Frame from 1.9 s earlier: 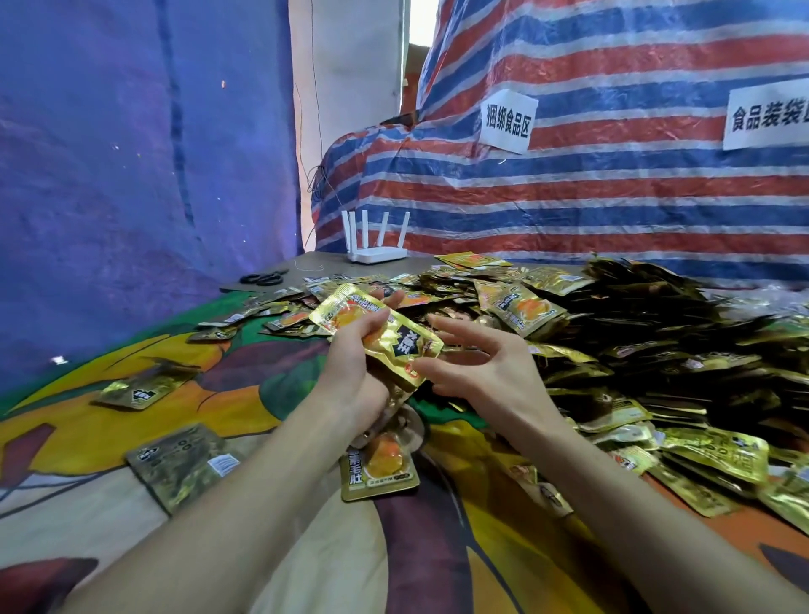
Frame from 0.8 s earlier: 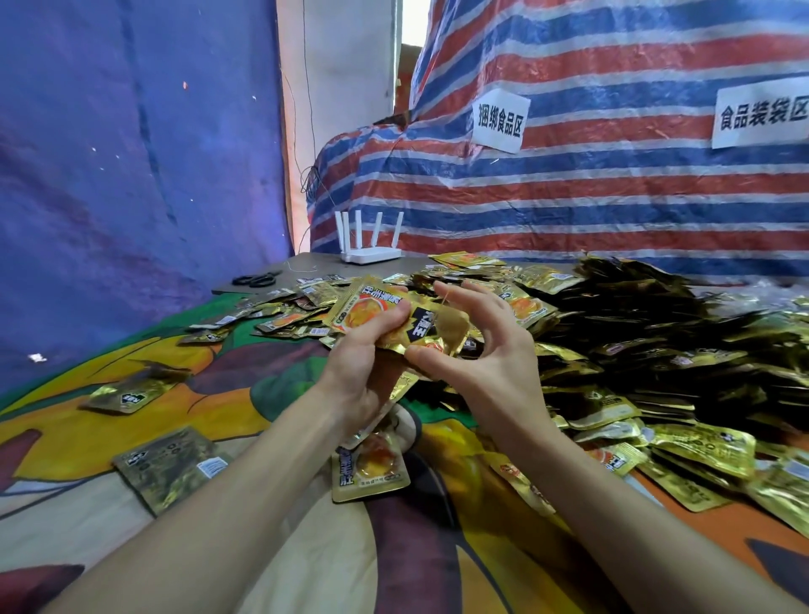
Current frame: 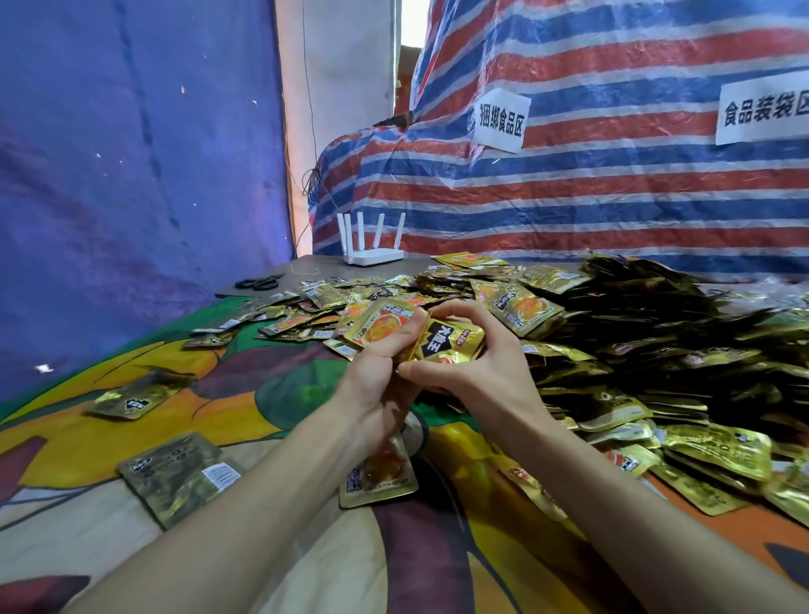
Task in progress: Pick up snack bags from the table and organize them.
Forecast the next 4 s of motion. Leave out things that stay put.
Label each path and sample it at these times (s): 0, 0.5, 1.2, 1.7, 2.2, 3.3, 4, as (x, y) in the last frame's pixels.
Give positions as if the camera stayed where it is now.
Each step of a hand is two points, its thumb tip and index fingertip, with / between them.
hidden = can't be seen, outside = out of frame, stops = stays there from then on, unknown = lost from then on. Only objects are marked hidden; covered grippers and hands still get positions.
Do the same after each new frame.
stack of gold snack bags: (415, 332) (415, 342) (411, 341) (514, 290) (525, 328) hidden (567, 337)
left hand: (429, 317)/(448, 329) (425, 319)/(446, 333) (421, 307)/(442, 307) (391, 303)/(411, 311) (363, 307)/(370, 315) (359, 313)/(362, 307) (338, 341)/(344, 328)
right hand: (402, 370)/(427, 316) (398, 377)/(469, 284) (458, 301)/(434, 308) (532, 314)/(520, 274) (544, 325)/(533, 318) (429, 309)/(424, 304) (426, 320)/(420, 292)

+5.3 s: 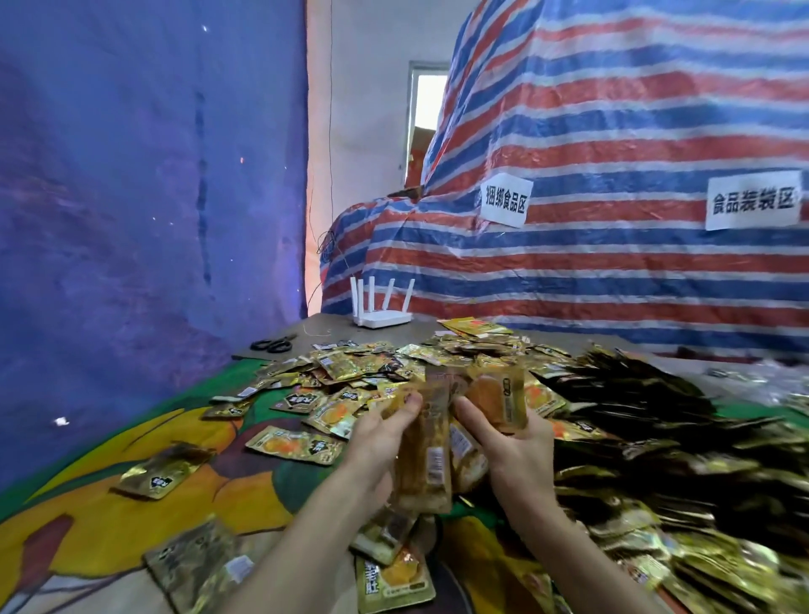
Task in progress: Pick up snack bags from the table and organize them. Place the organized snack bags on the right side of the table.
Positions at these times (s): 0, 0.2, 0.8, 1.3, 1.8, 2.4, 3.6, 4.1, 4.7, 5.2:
stack of gold snack bags: (445, 430) (448, 444) (440, 459) (446, 462) (458, 456) (451, 447) (463, 485) (468, 489) (463, 486) (438, 464)
thin yellow rubber band: hidden hidden hidden hidden hidden hidden hidden hidden outside (498, 434)
left hand: (423, 396)/(426, 402) (426, 410)/(429, 407) (423, 415)/(432, 420) (427, 417)/(437, 422) (443, 417)/(453, 410) (438, 404)/(440, 399) (499, 492)/(495, 483) (504, 496)/(506, 485) (510, 497)/(486, 455) (462, 450)/(475, 428)
right hand: (458, 400)/(463, 395) (461, 404)/(468, 413) (455, 433)/(454, 403) (469, 422)/(470, 434) (467, 412)/(477, 419) (460, 406)/(427, 424) (537, 419)/(534, 435) outside outside (506, 433)/(506, 428)

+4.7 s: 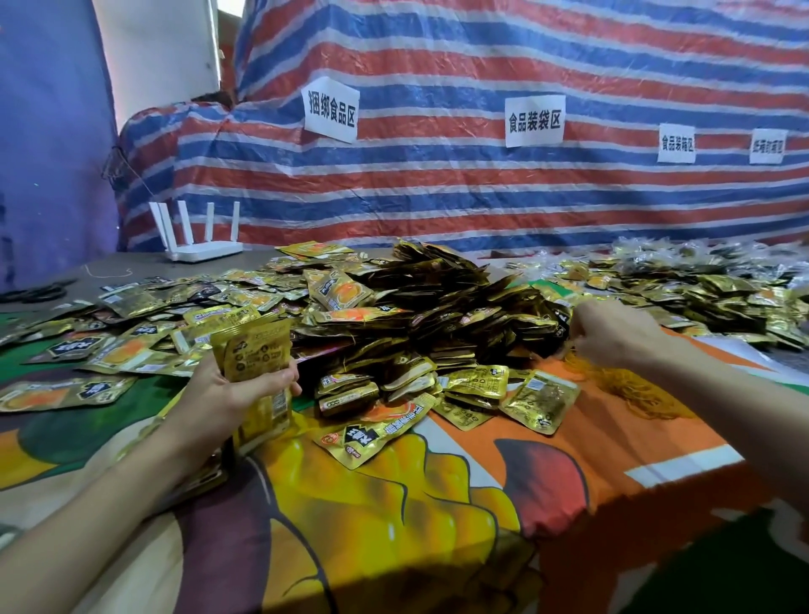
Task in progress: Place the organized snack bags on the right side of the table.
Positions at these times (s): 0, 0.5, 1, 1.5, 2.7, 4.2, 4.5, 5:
stack of gold snack bags: (257, 377) (235, 363) (243, 373) (217, 364) (214, 333) (234, 327) (369, 264) (377, 275)
thin yellow rubber band: (571, 347) (282, 318) (265, 335) (265, 335) hidden hidden hidden hidden
left hand: (297, 372)/(287, 347) (246, 341)/(262, 319) (258, 356)/(275, 348) (228, 338)/(242, 311) (217, 322)/(224, 290) (241, 307)/(255, 299) (215, 305)/(247, 313) (263, 344)/(262, 342)
right hand: (588, 340)/(584, 342) (291, 317)/(287, 310) (271, 334)/(266, 327) (295, 311)/(292, 320) (211, 368)/(217, 314) (228, 354)/(241, 312) (367, 283)/(360, 260) (365, 288)/(366, 263)

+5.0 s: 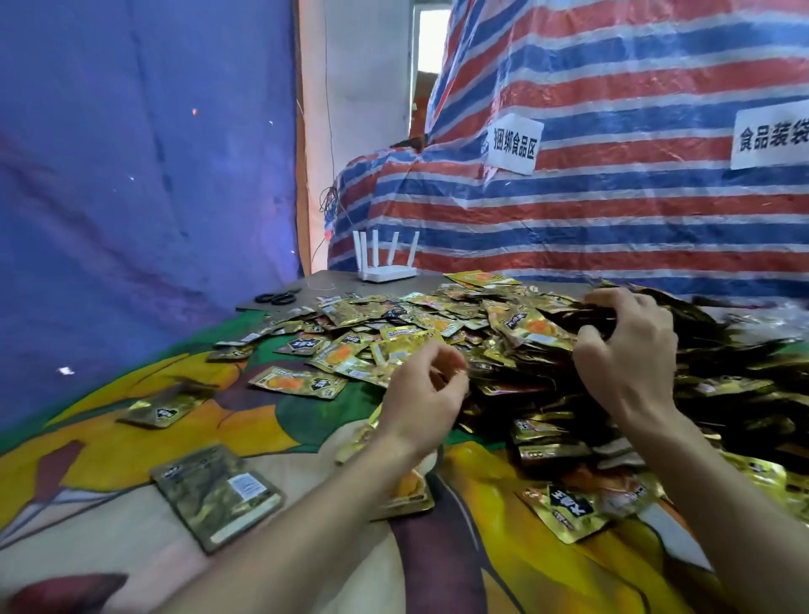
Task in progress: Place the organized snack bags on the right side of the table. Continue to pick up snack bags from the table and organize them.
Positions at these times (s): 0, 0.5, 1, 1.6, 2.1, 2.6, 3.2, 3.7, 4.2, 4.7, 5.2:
stack of gold snack bags: (575, 317) (564, 344) stops
stack of gold snack bags: hidden hidden hidden (366, 364) (348, 330) (385, 323) (454, 352) (444, 369) (431, 381) (449, 388) (453, 389)
left hand: (465, 374)/(468, 373) (327, 375)/(359, 332) (366, 360)/(373, 340) (336, 351)/(365, 330) (320, 325)/(344, 293) (380, 330)/(369, 302) (427, 339)/(446, 332) (454, 388)/(482, 371) (456, 377)/(457, 370) (463, 417)/(469, 357) (482, 413)/(475, 396)
right hand: (584, 334)/(579, 304) (415, 362)/(409, 340) (415, 366)/(423, 369) (380, 388)/(388, 348) (360, 349)/(367, 323) (396, 326)/(400, 324) (462, 356)/(460, 329) (465, 378)/(454, 346) (448, 417)/(422, 362) (468, 415)/(432, 319) (512, 383)/(494, 352)

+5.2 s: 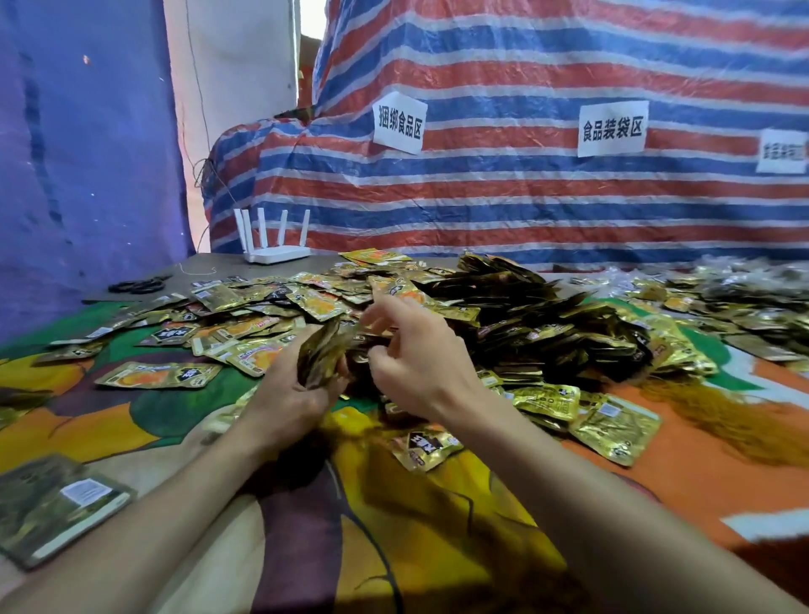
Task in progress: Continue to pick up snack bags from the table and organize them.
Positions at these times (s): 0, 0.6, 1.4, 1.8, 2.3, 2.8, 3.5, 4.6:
stack of gold snack bags: (325, 361) (329, 368) (322, 369) (324, 367) (313, 373) (301, 368) (292, 367) (306, 329)
thin yellow rubber band: hidden hidden (664, 373) (648, 364) (521, 340) (334, 332) (342, 335) hidden
left hand: (354, 379)/(348, 364) (357, 386)/(360, 379) (357, 384)/(360, 374) (355, 383)/(358, 371) (345, 368)/(360, 343) (327, 356)/(341, 342) (319, 347)/(334, 324) (308, 314)/(330, 322)
right hand: (374, 347)/(359, 321) (703, 402)/(704, 406) (682, 356)/(680, 353) (670, 330)/(661, 331) (524, 328)/(525, 330) (340, 330)/(339, 327) (390, 304)/(371, 284) (282, 375)/(310, 311)

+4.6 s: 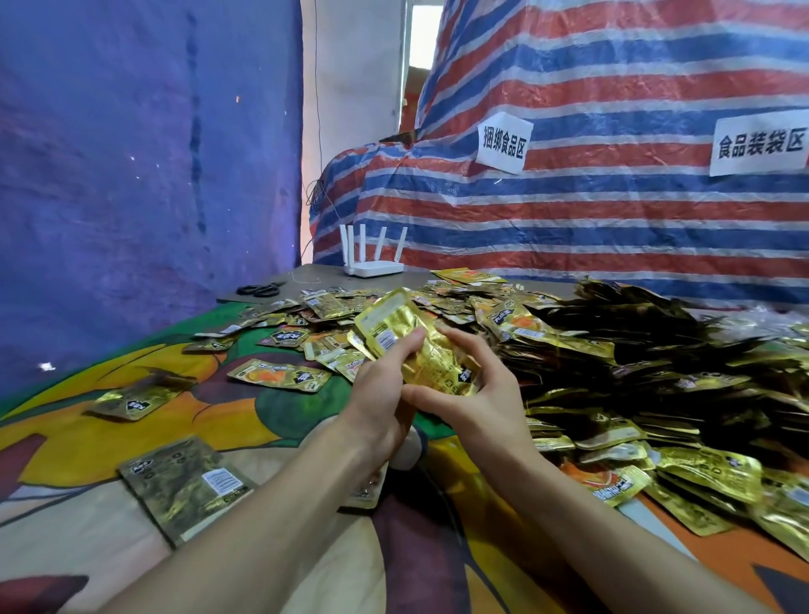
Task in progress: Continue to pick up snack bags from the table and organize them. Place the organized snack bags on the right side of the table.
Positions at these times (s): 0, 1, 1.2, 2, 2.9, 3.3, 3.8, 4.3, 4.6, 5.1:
stack of gold snack bags: (417, 347) (565, 286) (552, 336) (578, 338) (578, 338) (578, 338) (578, 338) (578, 338) hidden hidden
stack of gold snack bags: hidden hidden hidden hidden hidden hidden (298, 298) (360, 307) (368, 305) (389, 349)
left hand: (427, 332)/(448, 342) (444, 348)/(461, 361) (447, 357)/(461, 367) (384, 383)/(372, 328) (370, 358)/(379, 332) (332, 343)/(349, 328) (322, 310)/(299, 316) (336, 309)/(330, 312) (343, 298)/(336, 305) (392, 360)/(372, 348)
right hand: (401, 393)/(433, 330) (583, 311)/(575, 277) (573, 341)/(552, 321) (401, 338)/(392, 311) (413, 331)/(426, 328) (398, 346)/(428, 340) (397, 338)/(407, 332) (393, 273)/(396, 268) (393, 283)/(395, 282) (417, 334)/(405, 326)

